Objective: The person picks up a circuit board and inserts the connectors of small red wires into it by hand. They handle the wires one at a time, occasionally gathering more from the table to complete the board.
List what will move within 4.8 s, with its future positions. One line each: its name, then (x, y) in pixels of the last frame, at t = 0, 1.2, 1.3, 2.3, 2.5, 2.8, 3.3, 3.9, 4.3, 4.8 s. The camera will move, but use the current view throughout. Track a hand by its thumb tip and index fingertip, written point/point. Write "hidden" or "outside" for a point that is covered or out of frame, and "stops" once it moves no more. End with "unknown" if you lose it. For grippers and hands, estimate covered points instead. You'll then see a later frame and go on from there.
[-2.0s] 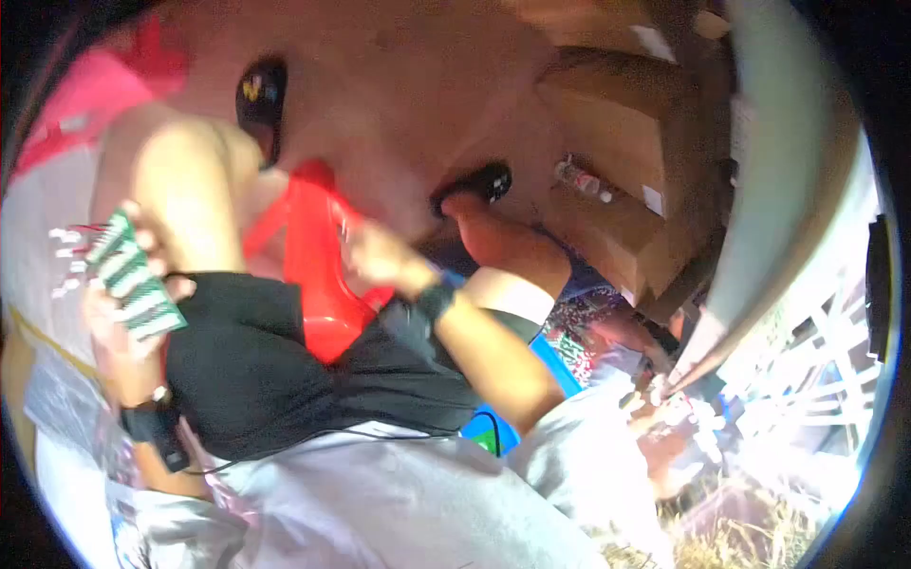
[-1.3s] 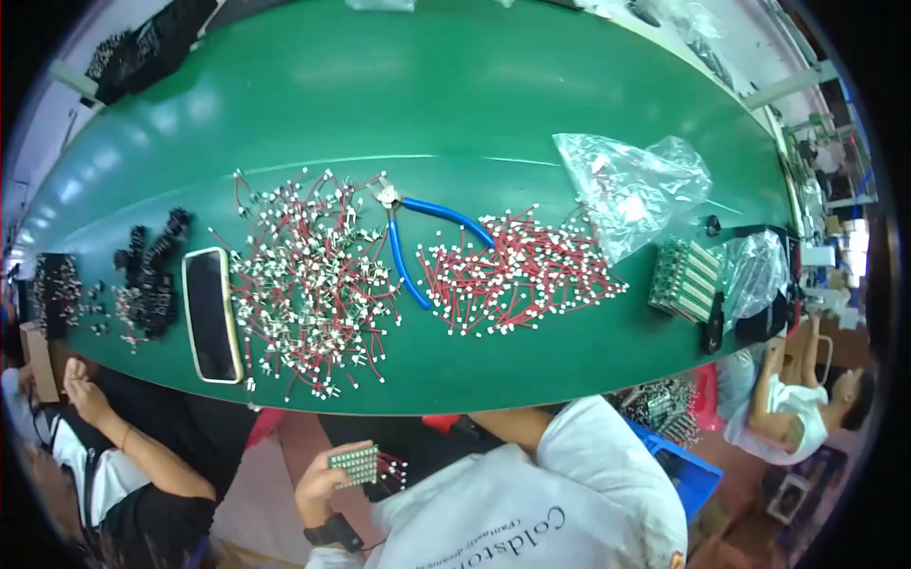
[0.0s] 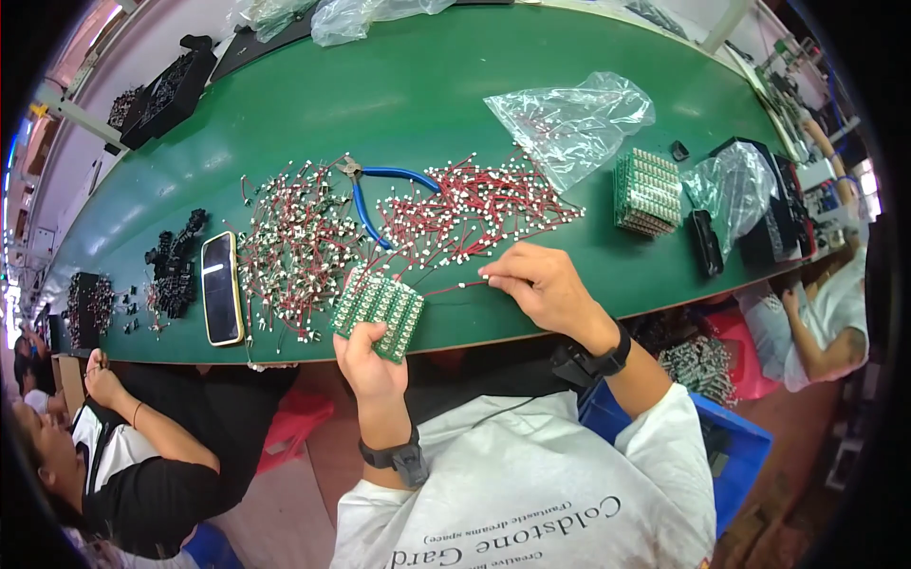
green circuit board: (379, 312) (405, 315) (403, 316) (417, 321) (378, 328) (367, 334) (387, 324) (390, 326) (384, 338) (394, 335)
small red wire with white connectors: (455, 287) (470, 283) (469, 284) (471, 284) (407, 313) (416, 308) hidden hidden hidden hidden
small red wire with white connectors: hidden hidden hidden hidden (465, 285) (460, 288) (397, 344) (401, 342) stops
left hand: (379, 329)/(363, 275) (421, 317)/(382, 276) (421, 318)/(382, 278) (427, 340)/(399, 284) (394, 346)/(351, 291) (382, 356)/(336, 297) (401, 338)/(363, 293) (409, 328)/(366, 293) (406, 344)/(361, 307) (410, 342)/(370, 305)
right hand: (496, 280)/(490, 273) (429, 322)/(422, 313) (429, 323)/(422, 315) (433, 323)/(437, 317) (464, 270)/(468, 261) (471, 276)/(469, 271) (408, 344)/(405, 336) (415, 345)/(409, 337) (405, 353)/(411, 347) (413, 346)/(420, 341)

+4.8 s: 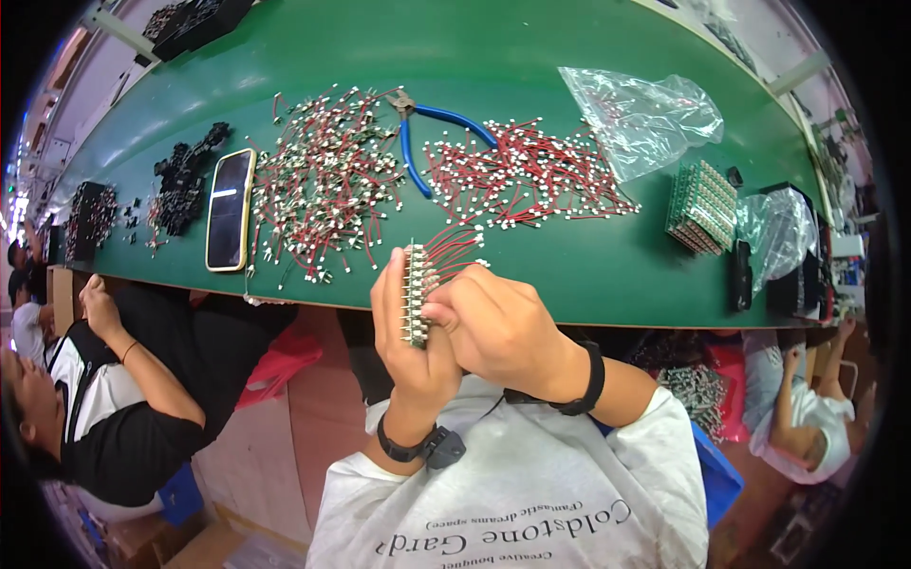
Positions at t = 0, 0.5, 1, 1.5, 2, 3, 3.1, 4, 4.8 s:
green circuit board: (417, 293) (419, 294) (380, 278) (421, 247) (447, 231) (446, 244) (445, 245) (357, 270) (439, 233)
small red wire with white connectors: (430, 299) (433, 300) (421, 272) hidden hidden hidden hidden hidden hidden
small red wire with white connectors: hidden hidden (485, 221) (472, 260) (482, 253) (459, 258) (459, 259) hidden hidden
small red wire with white connectors: hidden hidden hidden hidden hidden hidden hidden (496, 182) (478, 258)
left hand: (433, 304)/(396, 254) (428, 311)/(394, 253) (394, 304)/(350, 241) (436, 264)/(397, 202) (473, 247)/(423, 197) (458, 263)/(423, 200) (454, 263)/(421, 198) (372, 283)/(319, 227) (465, 242)/(412, 195)
right hand: (436, 309)/(447, 305) (446, 297)/(458, 288) (497, 217)/(497, 209) (474, 255)/(472, 244) (469, 260)/(468, 247) (469, 268)/(473, 260) (469, 260)/(475, 251) (488, 200)/(485, 192) (466, 268)/(467, 259)

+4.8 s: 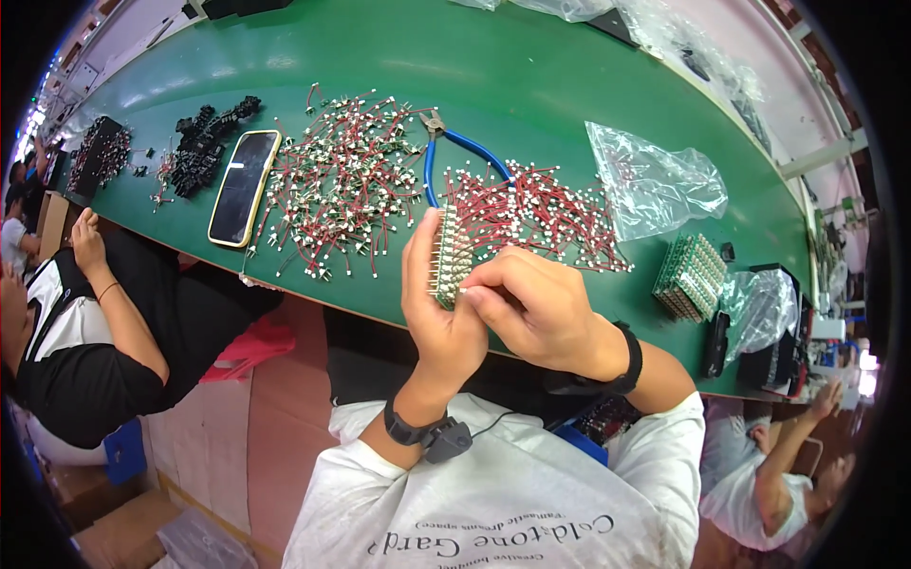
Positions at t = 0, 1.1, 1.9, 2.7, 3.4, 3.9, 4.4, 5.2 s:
green circuit board: (450, 257) (453, 265) (461, 269) (461, 298) (386, 273) (452, 267) (458, 273) (462, 276)
small red wire with white connectors: (484, 289) (467, 302) (474, 295) (528, 312) (464, 263) hidden hidden hidden
small red wire with white connectors: hidden hidden hidden hidden (508, 230) (494, 249) (495, 249) (493, 273)
left hand: (472, 271)/(432, 216) (489, 271)/(445, 222) (487, 271)/(459, 220) (462, 325)/(459, 240) (391, 289)/(370, 221) (467, 288)/(467, 246) (478, 297)/(475, 251) (471, 304)/(462, 244)
right hand: (470, 295)/(473, 288) (474, 301)/(473, 294) (478, 300)/(483, 296) (523, 227)/(517, 180) (507, 241)/(508, 229) (493, 255)/(495, 245) (489, 254)/(500, 246) (494, 254)/(499, 236)

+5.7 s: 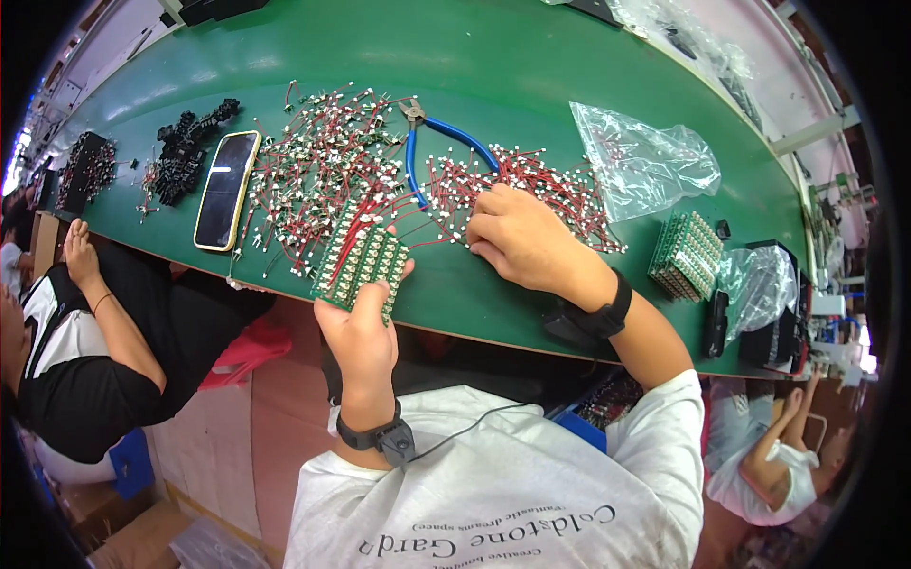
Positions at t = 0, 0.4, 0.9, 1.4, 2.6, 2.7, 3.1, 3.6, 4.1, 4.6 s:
green circuit board: (362, 263) (386, 259) (438, 255) (443, 255) (443, 263) (415, 264) (335, 270) (421, 264) (432, 264) (432, 265)
small red wire with white connectors: (468, 242) (488, 215) (468, 227) (472, 245) (467, 248) hidden hidden hidden hidden hidden
small red wire with white connectors: hidden (513, 250) (480, 310) (480, 310) (480, 310) (480, 310) (447, 331) (452, 259) (469, 257) (467, 265)
left hand: (378, 280)/(363, 226) (405, 271)/(391, 224) (458, 273)/(444, 231) (464, 280)/(444, 227) (455, 290)/(444, 234) (432, 285)/(415, 227) (354, 279)/(335, 226) (441, 287)/(430, 240) (453, 286)/(433, 231) (451, 293)/(437, 238)
right hand: (480, 244)/(478, 234) (488, 213)/(481, 206) (460, 232)/(468, 226) (471, 246)/(475, 233) (471, 250)/(472, 233) (467, 253)/(472, 235) (460, 336)/(459, 327) (453, 270)/(451, 261) (460, 263)/(462, 246) (472, 265)/(463, 243)

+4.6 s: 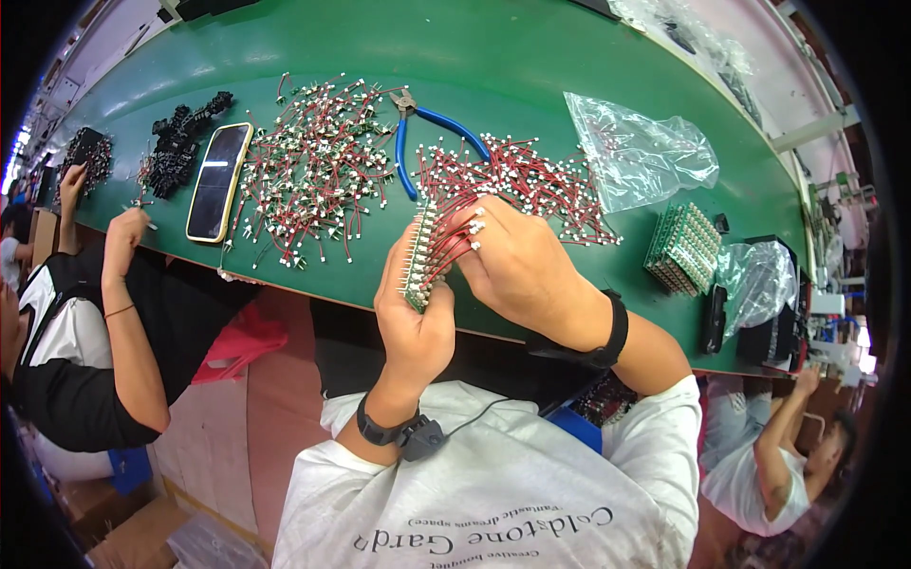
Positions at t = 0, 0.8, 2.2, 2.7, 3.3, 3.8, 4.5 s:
green circuit board: (423, 255) (430, 260) (374, 255) (415, 252) (425, 257) (425, 258) (432, 260)
small red wire with white connectors: hidden hidden (472, 231) (460, 250) (469, 254) (470, 259) (454, 261)
left hand: (442, 284)/(427, 228) (445, 286)/(436, 230) (387, 273)/(378, 222) (434, 275)/(418, 222) (451, 274)/(435, 225) (451, 275)/(433, 227) (445, 289)/(433, 229)
right hand: (462, 255)/(453, 232) (465, 246)/(458, 235) (467, 245)/(464, 242) (450, 253)/(449, 244) (450, 255)/(461, 253) (450, 259)/(461, 259) (460, 252)/(456, 245)

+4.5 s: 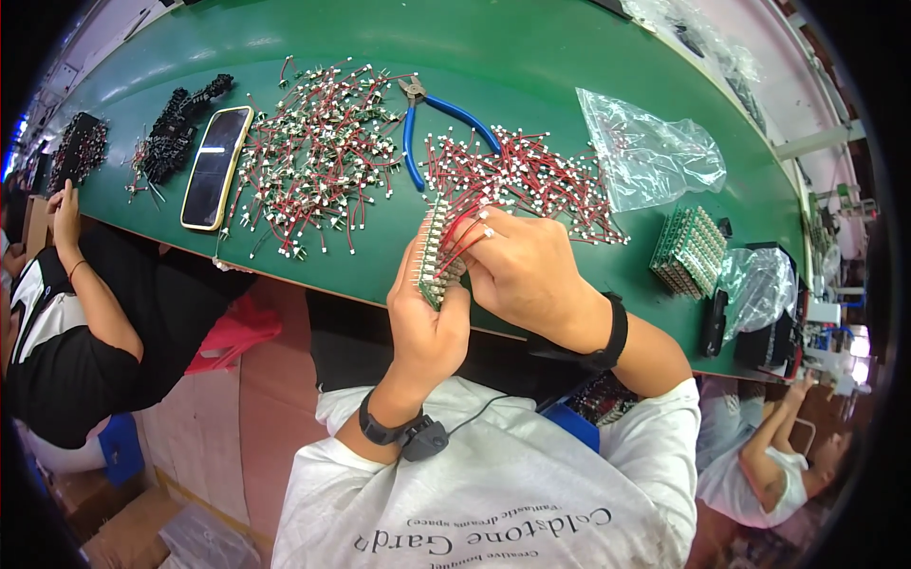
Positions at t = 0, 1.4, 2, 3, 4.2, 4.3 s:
green circuit board: (437, 255) (374, 234) (432, 233) (427, 245) (407, 237) (408, 238)
small red wire with white connectors: hidden (483, 203) (475, 238) (459, 240) hidden hidden
left hand: (450, 285)/(439, 222) (396, 249)/(383, 202) (457, 245)/(434, 198) (443, 274)/(434, 210) (424, 256)/(416, 221) (425, 256)/(417, 222)
right hand: (467, 248)/(464, 240) (480, 195)/(473, 186) (457, 242)/(463, 232) (454, 246)/(468, 238) (443, 256)/(439, 244) (443, 255)/(440, 243)

